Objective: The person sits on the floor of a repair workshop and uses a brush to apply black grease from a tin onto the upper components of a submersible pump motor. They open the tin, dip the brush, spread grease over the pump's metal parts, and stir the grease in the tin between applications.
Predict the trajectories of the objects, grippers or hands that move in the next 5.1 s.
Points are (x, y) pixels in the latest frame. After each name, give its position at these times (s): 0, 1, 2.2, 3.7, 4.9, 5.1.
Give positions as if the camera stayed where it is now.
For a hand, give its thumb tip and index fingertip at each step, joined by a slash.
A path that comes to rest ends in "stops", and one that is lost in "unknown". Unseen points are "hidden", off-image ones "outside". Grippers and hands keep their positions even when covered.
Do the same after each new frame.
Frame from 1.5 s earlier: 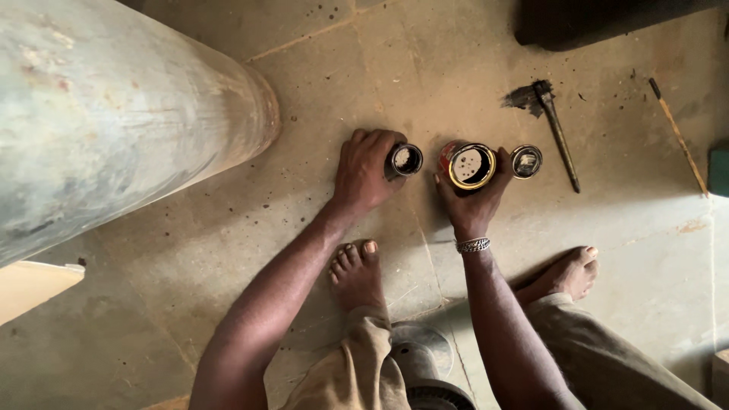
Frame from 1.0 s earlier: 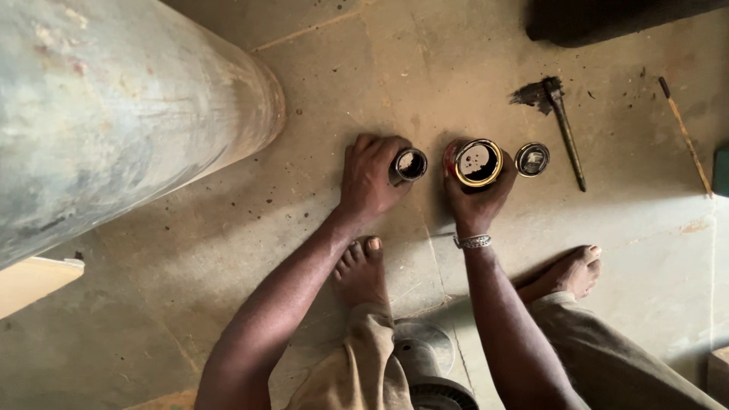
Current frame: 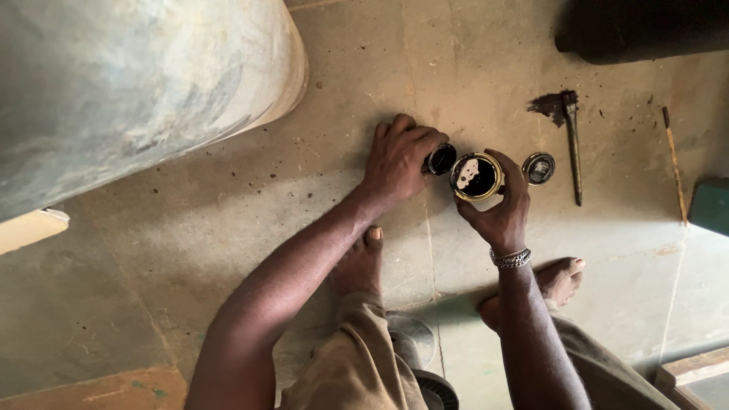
red tin with gold rim: (476, 179) (485, 176) (487, 172) (486, 165) (515, 169) (528, 167)
small dark grease cup: (441, 159) (452, 159) (457, 159) (454, 137) (416, 106) (413, 106)
left hand: (431, 172)/(445, 139) (439, 156)/(458, 137) (441, 155)/(459, 138) (462, 160)/(464, 110) (425, 126)/(419, 76) (420, 127)/(412, 71)
right hand: (459, 195)/(491, 152) (468, 195)/(496, 151) (475, 193)/(499, 146) (459, 176)/(503, 138) (494, 190)/(541, 151) (506, 193)/(554, 147)

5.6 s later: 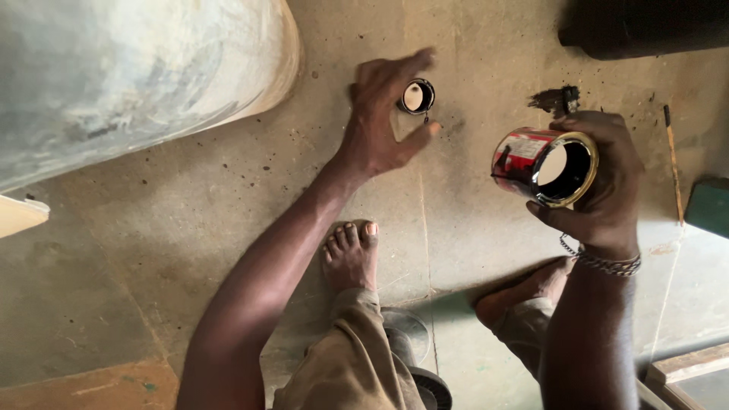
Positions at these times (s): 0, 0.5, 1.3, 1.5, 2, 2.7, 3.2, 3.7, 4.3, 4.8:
red tin with gold rim: (546, 166) (482, 89) (449, 70) (440, 68) (406, 76) (415, 83) (410, 86) (405, 88) stops
left hand: (442, 126)/(430, 44) (447, 136)/outside (437, 117)/outside (433, 117)/outside (416, 119)/(409, 34) (431, 130)/(419, 34) (429, 140)/(409, 44) (430, 134)/(401, 55) (422, 134)/(393, 54) (424, 138)/(396, 56)
right hand: (534, 201)/(571, 126) (485, 139)/(476, 43) (461, 102)/(422, 29) (470, 98)/(458, 21) (378, 164)/(438, 102) (379, 164)/(439, 91) (378, 161)/(445, 85) (379, 161)/(447, 83) (382, 181)/(436, 88) (461, 214)/(472, 110)

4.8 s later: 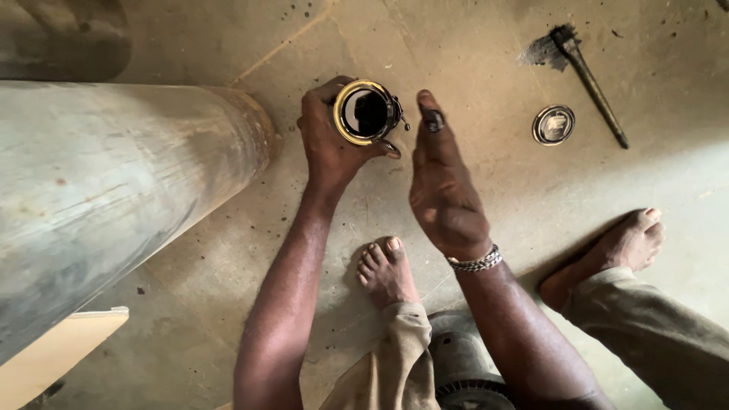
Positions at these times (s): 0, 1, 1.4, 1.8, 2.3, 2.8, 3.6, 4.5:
red tin with gold rim: (363, 112) (349, 111) (355, 112) (370, 105) hidden hidden (379, 102) (363, 129)
left hand: (405, 146)/(342, 86) (395, 142)/(328, 83) (396, 146)/(338, 82) (403, 146)/(351, 80) (411, 143)/(362, 73) (418, 142)/(369, 69) (413, 144)/(364, 73) (384, 183)/(338, 96)
right hand: (440, 223)/(428, 109) (438, 193)/(434, 112) (462, 183)/(458, 111) unknown

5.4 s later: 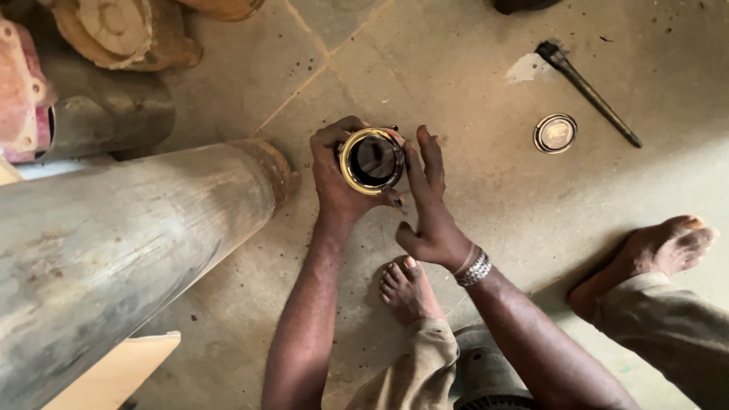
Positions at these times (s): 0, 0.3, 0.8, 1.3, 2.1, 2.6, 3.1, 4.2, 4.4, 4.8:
red tin with gold rim: (371, 159) (375, 155) (385, 149) (385, 143) (385, 144) (385, 146) (386, 146) (446, 94) (454, 74) (449, 69)
left hand: (405, 203)/(348, 132) (413, 197)/(356, 126) (419, 192)/(370, 123) (429, 176)/(365, 123) (431, 173)/(364, 124) (427, 181)/(367, 126) (424, 186)/(367, 124) (390, 195)/(306, 97) (388, 202)/(306, 102) (391, 209)/(310, 102)
right hand: (407, 228)/(409, 144) (443, 200)/(414, 133) (466, 152)/(410, 134) (442, 199)/(416, 153) (438, 181)/(394, 133) (482, 156)/(432, 142) (459, 155)/(433, 107) (434, 123)/(504, 31) (437, 97)/(500, 3) (437, 109)/(501, 12)

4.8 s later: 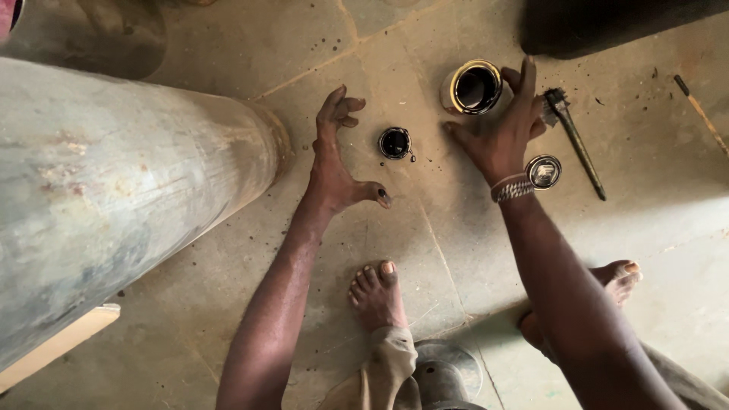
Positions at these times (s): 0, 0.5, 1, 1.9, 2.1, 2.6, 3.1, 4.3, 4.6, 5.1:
small dark grease cup: (394, 142) (394, 142) (394, 142) (392, 146) (385, 147) (375, 154) (368, 165) (371, 170) (367, 170) (362, 171)
grease brush with olive handle: (579, 143) (579, 143) (579, 143) (579, 143) (579, 143) (579, 143) (579, 143) (508, 202) (480, 216) (494, 155)
left hand: (396, 209)/(339, 82) (395, 233)/(366, 111) (406, 242)/(386, 102) (399, 167)/(391, 118) (395, 164)/(387, 120) (382, 176)/(375, 127) (373, 185)/(363, 139) (377, 192)/(364, 141) (375, 188)/(362, 140) (373, 190)/(358, 136)
right hand: (446, 125)/(532, 52) (419, 242)/(421, 190) (435, 275)/(407, 221) (498, 245)/(478, 200) (490, 227)/(471, 183) (438, 199)/(429, 153) (451, 197)/(438, 154) (521, 209)/(541, 179) (481, 212)/(498, 181) (465, 160)/(475, 143)

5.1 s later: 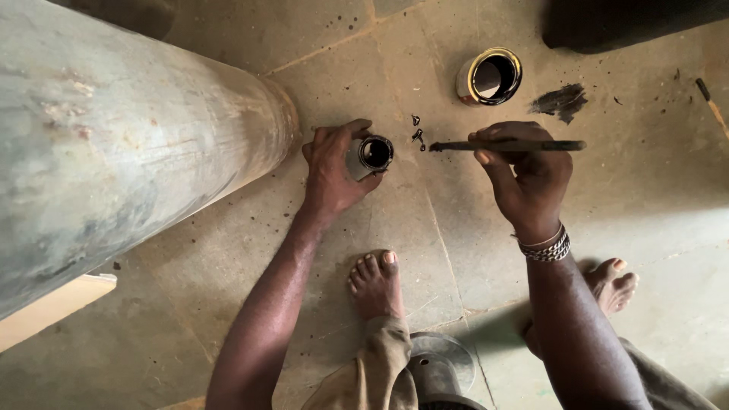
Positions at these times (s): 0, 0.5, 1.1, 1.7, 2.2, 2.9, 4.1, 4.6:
small dark grease cup: (371, 155) (370, 141) (367, 118) (362, 124) stops
grease brush with olive handle: (507, 146) (490, 144) (448, 141) (523, 115) (532, 24) hidden hidden hidden
left hand: (380, 176)/(368, 119) (375, 165)/(371, 124) (379, 140)/(369, 101) (372, 203)/(337, 142) unknown
right hand: (477, 149)/(489, 132) (468, 143)/(480, 134) (446, 143)/(443, 141) (519, 115)/(519, 105) outside unknown

